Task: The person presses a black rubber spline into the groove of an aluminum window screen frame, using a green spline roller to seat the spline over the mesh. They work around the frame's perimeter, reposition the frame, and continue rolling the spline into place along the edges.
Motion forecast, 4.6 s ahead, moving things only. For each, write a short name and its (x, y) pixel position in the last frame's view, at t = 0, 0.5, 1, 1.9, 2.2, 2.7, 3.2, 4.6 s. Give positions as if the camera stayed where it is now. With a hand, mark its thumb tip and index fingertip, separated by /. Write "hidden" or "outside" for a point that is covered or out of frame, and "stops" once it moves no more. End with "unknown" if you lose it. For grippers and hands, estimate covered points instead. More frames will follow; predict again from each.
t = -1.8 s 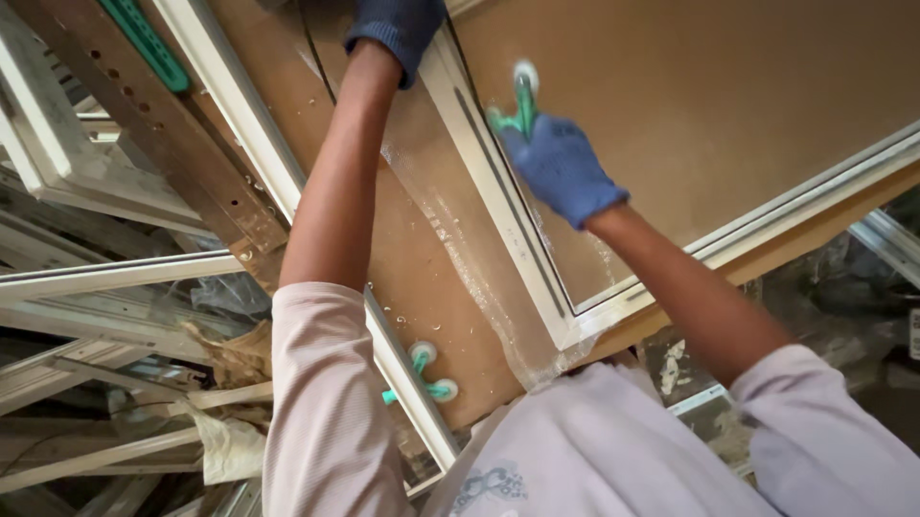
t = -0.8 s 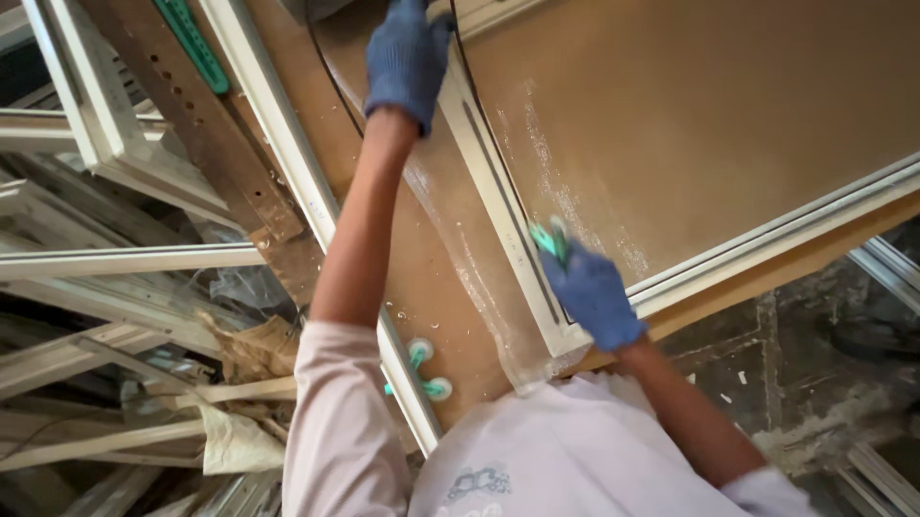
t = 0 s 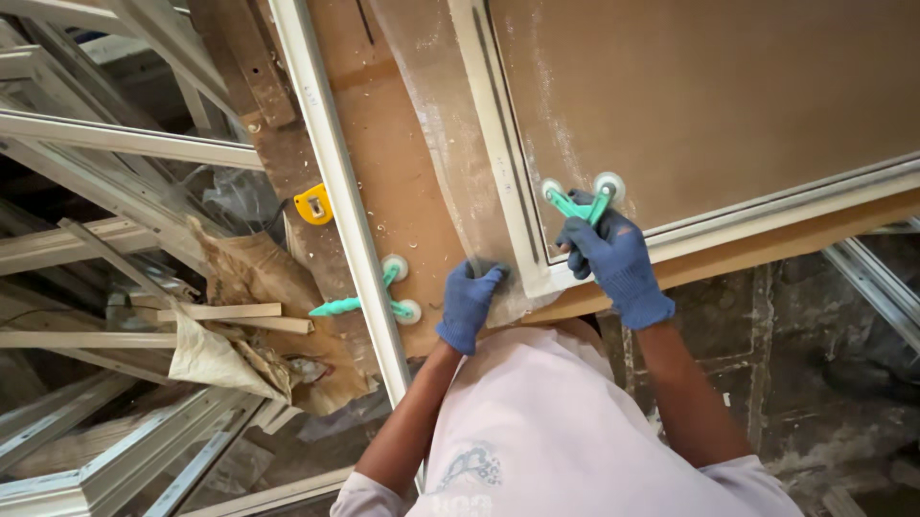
green Y-shaped spline roller: (584, 213) (572, 188) (587, 214) (583, 223) (601, 223) (567, 247) (564, 222) (572, 68)
black rubber spline: (500, 65) (500, 65) (500, 65) (500, 65) (500, 65) (500, 65) (500, 65) outside
left hand: (499, 268)/(500, 269) (530, 244)/(521, 208) (520, 175)/(516, 131) (512, 180)/(513, 138) (515, 185)/(508, 142) (534, 292)/(536, 255) (533, 228)/(522, 222) outside
right hand: (573, 220)/(569, 200) (560, 190)/(564, 179) (563, 208)/(574, 195) (562, 222)/(568, 204) (575, 215)/(581, 201) (548, 244)/(559, 253) (547, 225)/(563, 212) (523, 75)/(540, 69)

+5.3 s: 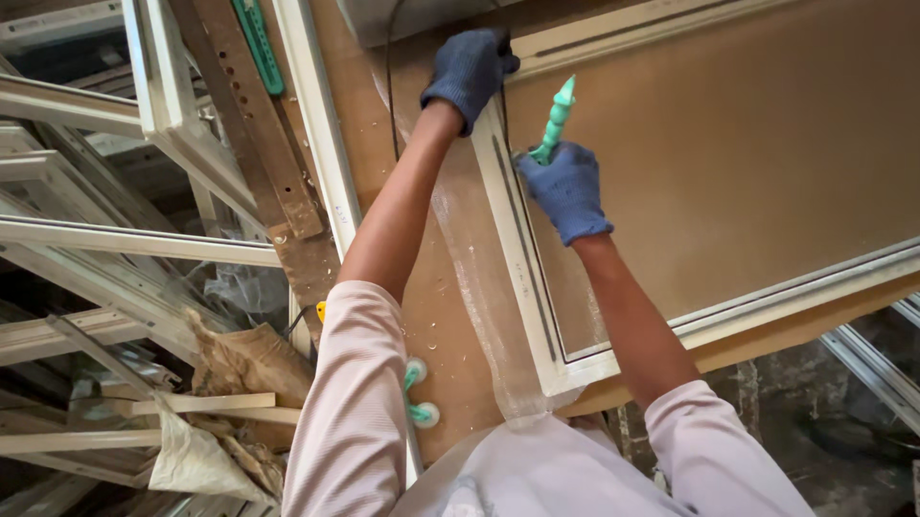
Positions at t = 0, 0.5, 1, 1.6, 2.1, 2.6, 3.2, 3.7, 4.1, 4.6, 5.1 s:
green Y-shaped spline roller: (548, 144) (546, 139) (526, 85) (527, 89) (563, 225) (596, 379) (502, 401) (461, 354) stops
black rubber spline: (503, 93) (499, 58) (493, 14) (494, 80) (506, 127) (519, 178) (519, 178) hidden hidden hidden hidden
white aluminum screen frame: (740, 158) (740, 158) (740, 158) (740, 158) (740, 158) (740, 158) (740, 158) (740, 158) (711, 195) (694, 163) (686, 151)
sheet of screen mesh: (719, 165) (719, 165) (719, 165) (719, 165) (719, 165) (719, 165) (719, 165) (719, 165) (704, 192) (681, 158) (669, 147)
right hand: (518, 154)/(532, 160) (510, 142)/(526, 159) (496, 78)/(511, 94) (499, 82)/(517, 97) (532, 227)/(551, 246) (571, 393)/(581, 395) (507, 421)/(494, 407) (515, 423)/(499, 402) (712, 414)/(709, 388) (896, 381)/(881, 364) outside

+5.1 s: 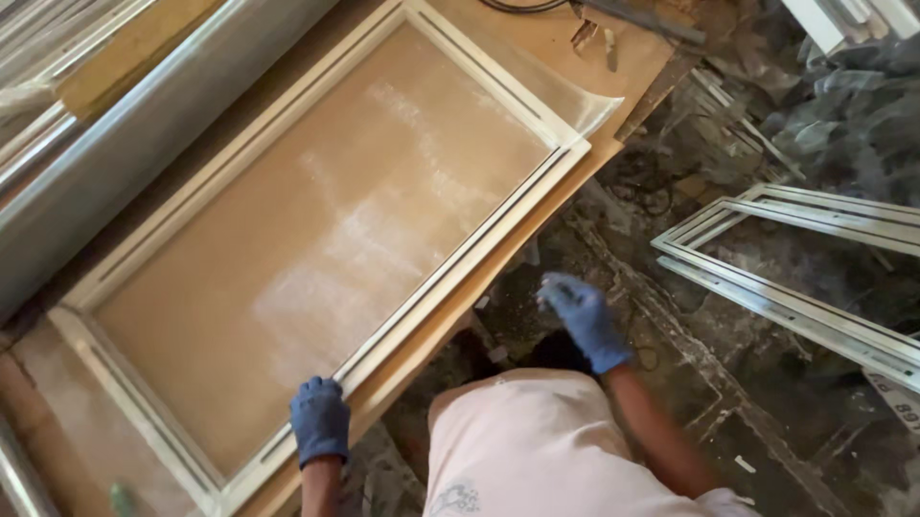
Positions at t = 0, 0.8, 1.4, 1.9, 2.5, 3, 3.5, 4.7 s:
black rubber spline: hidden hidden hidden outside (163, 287) stops
small knife: hidden (609, 51) hidden hidden hidden (295, 162) (71, 243) (41, 273)
white aluminum screen frame: (323, 244) (325, 236) (345, 214) stops
sheet of screen mesh: (323, 244) (325, 235) (355, 225) stops
left hand: (334, 389)/(336, 388) (389, 345)/(367, 339) (272, 311)/(278, 315) (3, 243)/outside (316, 187)/(297, 174) (122, 247)/(132, 249) (83, 268)/(31, 289) (105, 270)/(61, 292)
right hand: (549, 288)/(542, 280) (612, 44)/(600, 39) (604, 27)/(609, 23) unknown

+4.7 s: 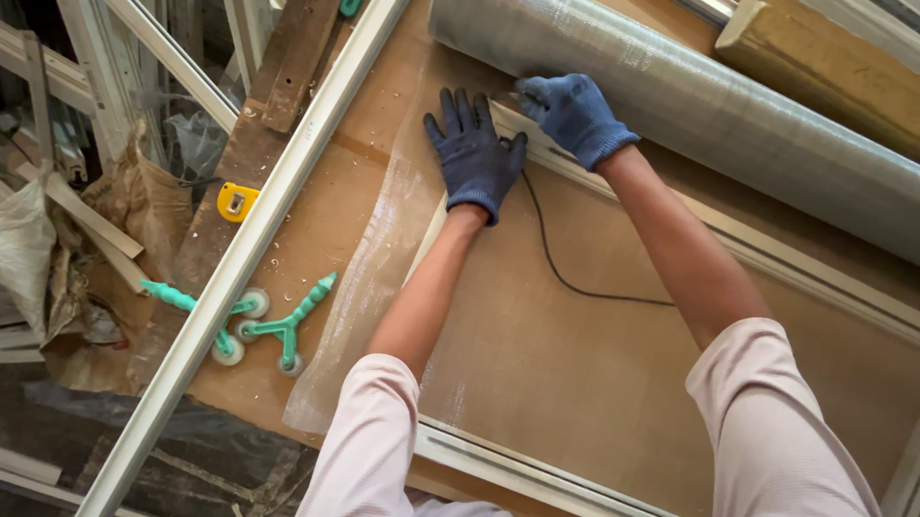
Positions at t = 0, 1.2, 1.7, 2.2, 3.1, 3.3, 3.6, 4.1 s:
small knife: (517, 98) (514, 98) (514, 97) (516, 97) (507, 104) (502, 104) (505, 105) (538, 127)
right hand: (510, 93)/(512, 81) (517, 97)/(516, 91) (520, 99)/(514, 90) (520, 102)/(512, 92) (518, 112)/(518, 117) (510, 110)/(518, 117) (515, 109)/(519, 113) (544, 137)/(548, 138)

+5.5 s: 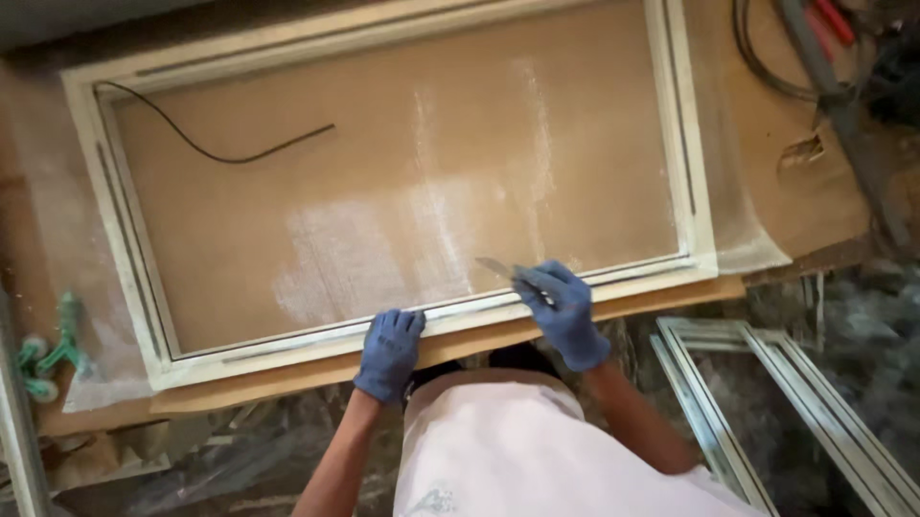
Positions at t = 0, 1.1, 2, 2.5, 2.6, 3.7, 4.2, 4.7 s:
small knife: (512, 274) (380, 106) (87, 26) (102, 30) (100, 30) (97, 34) (96, 33) (123, 26)
left hand: (416, 333)/(421, 317) (156, 63)/(141, 64) (129, 53)/(54, 31) (125, 56)/(63, 35) (126, 56)/(65, 37) (123, 54)/(65, 34) (114, 52)/(59, 32) (109, 51)/(52, 28)
right hand: (518, 287)/(518, 273) (395, 115)/(385, 104) (96, 26)/(84, 20) (105, 21)/(112, 24) (105, 23)/(110, 24) (100, 32)/(109, 31) (97, 32)/(106, 36) (132, 27)/(134, 30)

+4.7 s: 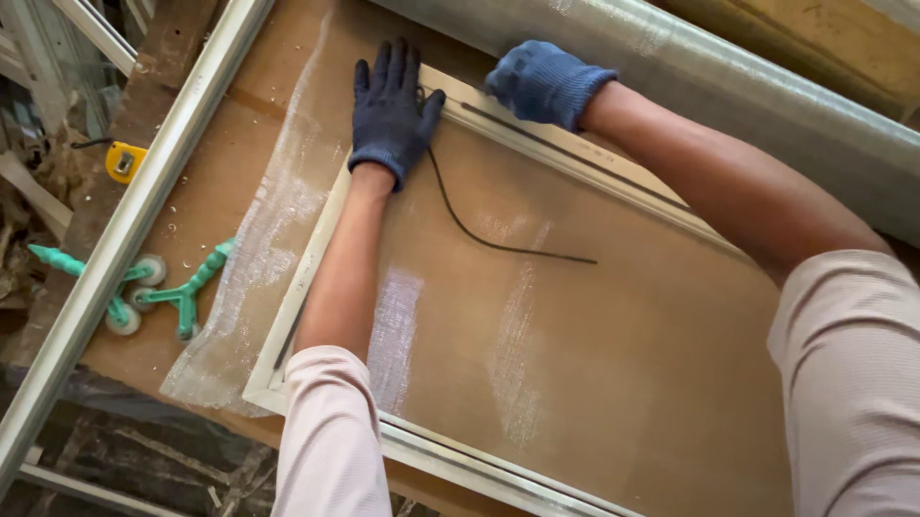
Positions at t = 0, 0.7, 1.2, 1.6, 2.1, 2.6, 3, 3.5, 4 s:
small knife: (486, 89) (649, 175) (754, 231) (772, 238) (852, 284) outside outside outside outside
left hand: (445, 89)/(413, 35) (452, 91)/(419, 39) (474, 78)/(432, 21) (751, 184)/(691, 151) (747, 189)/(704, 145) (749, 195)/(712, 150) (767, 197)/(724, 156) (791, 205)/(755, 172) outside
right hand: (494, 96)/(491, 97) (666, 182)/(665, 182) (771, 243)/(774, 246) (777, 245)/(779, 245) (864, 292)/(862, 291) outside outside outside outside

